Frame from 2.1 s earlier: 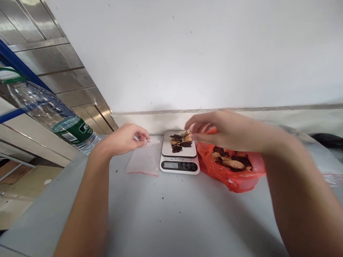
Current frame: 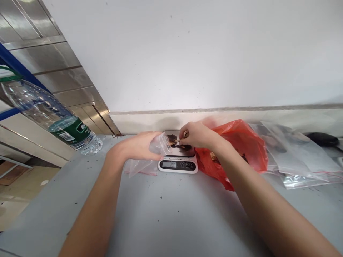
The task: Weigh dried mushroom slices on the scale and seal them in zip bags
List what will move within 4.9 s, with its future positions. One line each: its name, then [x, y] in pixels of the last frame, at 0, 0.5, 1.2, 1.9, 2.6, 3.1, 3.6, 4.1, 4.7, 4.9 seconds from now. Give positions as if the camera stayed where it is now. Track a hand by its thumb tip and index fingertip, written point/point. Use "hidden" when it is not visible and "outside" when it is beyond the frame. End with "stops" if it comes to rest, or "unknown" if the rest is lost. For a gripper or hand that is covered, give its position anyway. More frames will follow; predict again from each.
clear zip bag with red seal: [156, 148] [157, 151] [145, 146] [157, 151] [165, 152] [175, 143] [177, 143] [180, 148] [184, 148] [185, 149]
bunch of dried mushroom slices: [178, 141] [173, 133] [170, 142] [183, 133] [163, 179] [173, 159] [175, 159] [175, 164] hidden hidden
left hand: [165, 159]/[166, 141] [174, 156]/[173, 142] [158, 146]/[156, 125] [172, 157]/[173, 140] [177, 147]/[186, 129] [167, 131]/[170, 138] [166, 126]/[168, 135] [177, 128]/[170, 139] [181, 131]/[177, 142] [179, 131]/[177, 143]
right hand: [185, 143]/[181, 144] [171, 140]/[165, 139] [166, 148]/[159, 142] [177, 133]/[174, 131] [178, 138]/[187, 138] [192, 129]/[191, 126] [195, 134]/[208, 137] [184, 137]/[203, 144] [178, 138]/[199, 143] [175, 138]/[198, 146]

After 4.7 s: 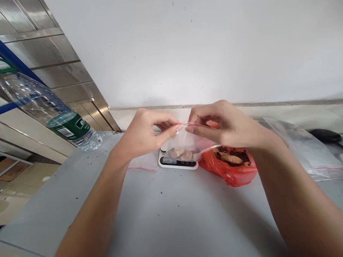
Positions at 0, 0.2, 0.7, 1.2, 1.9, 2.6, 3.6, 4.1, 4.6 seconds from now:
clear zip bag with red seal: [185, 143] [186, 144] [181, 139] [195, 125] outside [288, 138] stops
bunch of dried mushroom slices: [181, 154] [182, 155] [180, 151] [175, 141] [324, 89] hidden hidden hidden hidden
bunch of dried mushroom slices: hidden hidden hidden hidden hidden hidden hidden [225, 145] [245, 150]
red plastic bag of mushroom slices: [229, 159] [229, 159] [229, 159] [229, 159] [229, 159] [229, 159] [240, 154] [240, 153] [231, 152]
left hand: [182, 126]/[178, 138] [180, 127]/[177, 139] [167, 121]/[162, 131] [174, 138]/[174, 136] [241, 142]/[246, 145] [220, 158]/[214, 160] [213, 168]/[207, 163] [215, 168]/[208, 164] [197, 148]/[192, 144]
right hand: [180, 133]/[201, 139] [176, 133]/[200, 141] [194, 129]/[206, 135] [203, 130]/[220, 136] [309, 130]/[276, 116] [235, 153]/[231, 155] unknown

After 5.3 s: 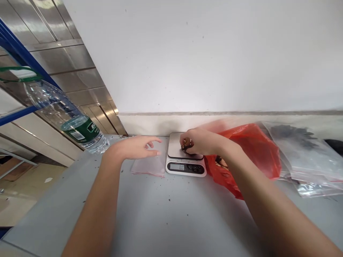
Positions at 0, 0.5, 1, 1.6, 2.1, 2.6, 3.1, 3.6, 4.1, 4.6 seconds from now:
dark dried mushroom slice: hidden hidden hidden hidden [204, 132] [184, 141] stops
tan dried mushroom slice: hidden hidden hidden hidden hidden hidden [197, 144] [191, 143] [198, 134] [221, 152]
left hand: [162, 153]/[160, 143] [166, 154]/[164, 146] [154, 179]/[153, 163] [161, 179]/[153, 164] [162, 178]/[155, 163] [162, 177]/[155, 162] [159, 179]/[156, 162] [162, 178]/[157, 162] [156, 178]/[156, 162] [151, 174]/[151, 171]
right hand: [193, 152]/[184, 150] [189, 145]/[182, 138] unknown

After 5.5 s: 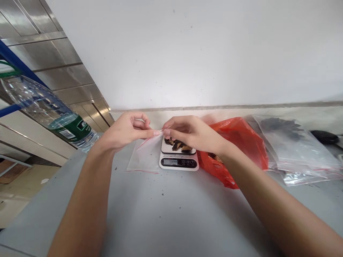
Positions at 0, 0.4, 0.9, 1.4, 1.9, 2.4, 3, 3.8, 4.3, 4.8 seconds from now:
clear zip bag with red seal: [150, 141] [163, 139] [168, 140] [166, 134] [157, 146] [158, 151] [159, 149] [151, 146] [147, 147] [149, 150]
bunch of dried mushroom slices: [178, 145] [178, 145] [178, 145] [178, 145] [177, 140] [178, 139] [180, 135] [176, 145] [174, 146] [176, 140]
dark dried mushroom slice: hidden hidden hidden hidden [176, 137] [179, 138] [183, 132] hidden hidden hidden
left hand: [161, 135]/[144, 132] [164, 141]/[152, 132] [171, 131]/[162, 120] [166, 149]/[168, 112] [157, 158]/[156, 137] [163, 169]/[160, 141] [172, 163]/[166, 139] [169, 152]/[162, 134] [162, 151]/[153, 137] [165, 157]/[158, 138]
right hand: [163, 133]/[162, 137] [172, 137]/[168, 121] [169, 137]/[161, 133] [176, 135]/[168, 131] [186, 152]/[173, 138] [186, 144]/[177, 142] [185, 137]/[178, 132] [167, 126]/[165, 127] [168, 153]/[164, 151] [179, 140]/[172, 147]

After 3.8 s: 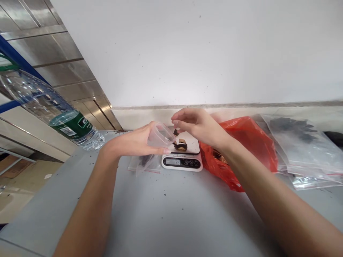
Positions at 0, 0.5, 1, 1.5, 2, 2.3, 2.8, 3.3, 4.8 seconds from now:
clear zip bag with red seal: [154, 146] [149, 146] [151, 149] [157, 149] [153, 146] [149, 147] [147, 149] [153, 145] [190, 144]
bunch of dried mushroom slices: [180, 145] [178, 145] [180, 139] [183, 128] [143, 159] [140, 160] [136, 161] [145, 157] [187, 157]
left hand: [173, 152]/[165, 133] [166, 150]/[155, 136] [169, 157]/[161, 137] [176, 158]/[165, 143] [172, 149]/[165, 135] [168, 152]/[159, 138] [164, 155]/[155, 142] [171, 152]/[166, 133] [181, 124]/[180, 135]
right hand: [171, 125]/[169, 125] [171, 153]/[167, 150] [183, 139]/[175, 146] [178, 132]/[171, 130] [176, 130]/[173, 127] [192, 143]/[183, 138] [173, 140]/[168, 139] [171, 127]/[162, 125] [208, 134]/[225, 140]

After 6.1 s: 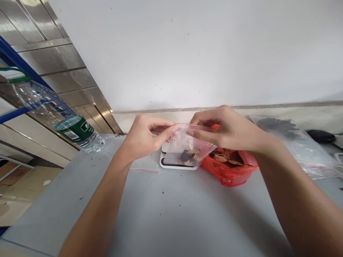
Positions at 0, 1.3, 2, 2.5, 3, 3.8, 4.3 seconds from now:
clear zip bag with red seal: [187, 146] [195, 143] [319, 117] [283, 133] [290, 135] stops
bunch of dried mushroom slices: [189, 156] [185, 151] [308, 109] hidden hidden hidden hidden
red plastic bag of mushroom slices: [229, 159] [229, 159] [229, 159] [234, 150] [227, 149] [236, 152] [235, 151]
left hand: [181, 128]/[182, 138] [192, 126]/[192, 132] [232, 141]/[228, 154] [247, 153]/[244, 164] [217, 174]/[216, 175] [211, 146]/[213, 156] [199, 142]/[198, 154]
right hand: [185, 132]/[199, 141] [195, 146]/[193, 151] outside/[306, 106] [291, 132]/[276, 123] [250, 142]/[246, 137] [218, 160]/[216, 148] [229, 149]/[228, 150]

